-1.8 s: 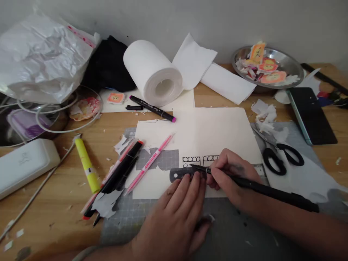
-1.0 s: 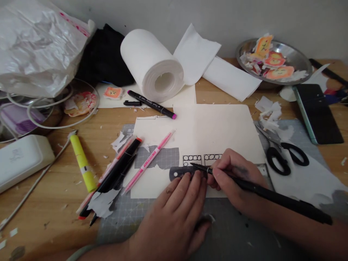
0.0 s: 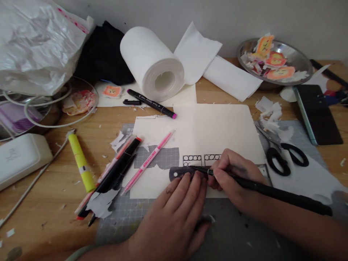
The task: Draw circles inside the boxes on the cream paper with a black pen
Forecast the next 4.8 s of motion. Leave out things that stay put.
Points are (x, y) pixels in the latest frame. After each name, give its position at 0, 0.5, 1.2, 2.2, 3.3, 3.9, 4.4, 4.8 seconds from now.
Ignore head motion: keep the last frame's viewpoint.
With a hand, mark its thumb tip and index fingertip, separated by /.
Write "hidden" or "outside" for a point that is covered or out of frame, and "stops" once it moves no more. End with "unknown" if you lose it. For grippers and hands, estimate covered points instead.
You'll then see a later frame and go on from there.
long black drawing pen: (260, 188) (261, 188) (268, 186) (268, 183) (272, 180) (274, 178) (271, 175) (261, 195)
steel ruler: (217, 173) (218, 173) (217, 175) (217, 175) (217, 177) (217, 177) (217, 176) (218, 181)
left hand: (209, 222)/(206, 184) (209, 220)/(208, 184) (206, 218)/(207, 185) (207, 219)/(208, 185) (205, 214)/(206, 185) (205, 217)/(206, 187) (205, 217)/(206, 187) (208, 222)/(210, 193)
right hand: (212, 169)/(221, 177) (213, 167)/(222, 177) (219, 166)/(226, 176) (220, 168)/(228, 177) (223, 164)/(231, 172) (225, 165)/(232, 172) (223, 163)/(231, 170) (212, 173)/(221, 182)

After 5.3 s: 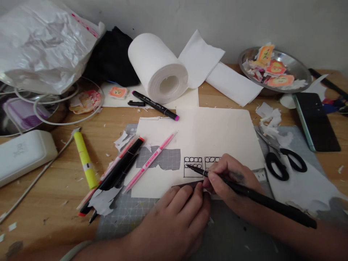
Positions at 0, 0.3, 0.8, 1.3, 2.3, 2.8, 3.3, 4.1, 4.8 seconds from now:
long black drawing pen: (251, 194) (251, 194) (253, 197) (253, 197) (257, 195) (264, 194) (259, 194) (265, 194) (269, 191)
right hand: (207, 175)/(215, 181) (208, 174)/(215, 180) (207, 178)/(216, 185) (208, 177)/(216, 184) (210, 174)/(220, 184) (215, 171)/(223, 182) (212, 174)/(221, 183) (215, 172)/(225, 183) (219, 171)/(227, 182)

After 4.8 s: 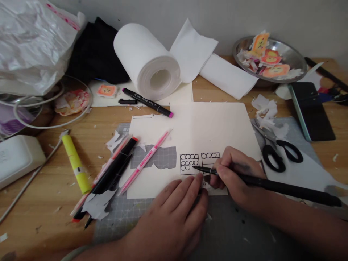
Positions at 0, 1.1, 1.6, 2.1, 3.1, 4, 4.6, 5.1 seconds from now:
long black drawing pen: (266, 184) (267, 181) (270, 176) (265, 176) (247, 182) (244, 180) (247, 181) (254, 179)
right hand: (216, 167)/(224, 178) (217, 165)/(224, 175) (220, 164)/(228, 173) (218, 165)/(226, 173) (205, 169)/(214, 174) (202, 166)/(213, 173) (204, 165)/(215, 172) (209, 160)/(219, 170)

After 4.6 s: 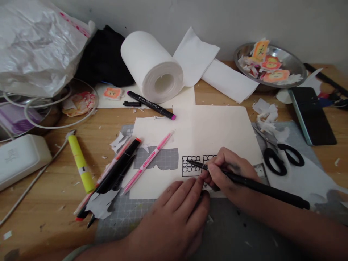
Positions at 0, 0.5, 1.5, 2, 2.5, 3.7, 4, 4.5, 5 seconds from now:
long black drawing pen: (248, 183) (255, 181) (258, 181) (263, 179) (259, 178) (265, 176) (265, 175) (265, 172) (279, 182)
steel ruler: (214, 182) (214, 182) (214, 181) (214, 182) (214, 182) (214, 183) (214, 183) (214, 184) (220, 187)
left hand: (206, 222)/(209, 196) (205, 221)/(209, 195) (206, 223)/(210, 197) (205, 223)/(210, 196) (204, 221)/(209, 196) (205, 220)/(209, 195) (206, 220)/(209, 196) (205, 219)/(209, 194) (206, 225)/(213, 204)
right hand: (206, 167)/(216, 174) (210, 162)/(221, 172) (212, 162)/(221, 172) (216, 161)/(226, 172) (214, 161)/(223, 173) (219, 160)/(227, 171) (219, 162)/(228, 172) (220, 157)/(230, 168) (234, 162)/(244, 175)

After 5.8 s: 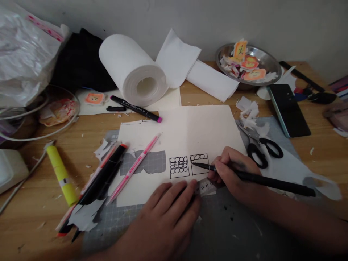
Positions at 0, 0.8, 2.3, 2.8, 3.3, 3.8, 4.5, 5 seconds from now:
long black drawing pen: (253, 178) (259, 178) (258, 178) (253, 177) (255, 176) (259, 172) (260, 172) (256, 174)
right hand: (212, 162)/(222, 173) (217, 161)/(227, 172) (217, 165)/(226, 176) (214, 167)/(224, 176) (217, 164)/(226, 173) (220, 158)/(229, 169) (220, 159)/(231, 168) (218, 162)/(228, 172)

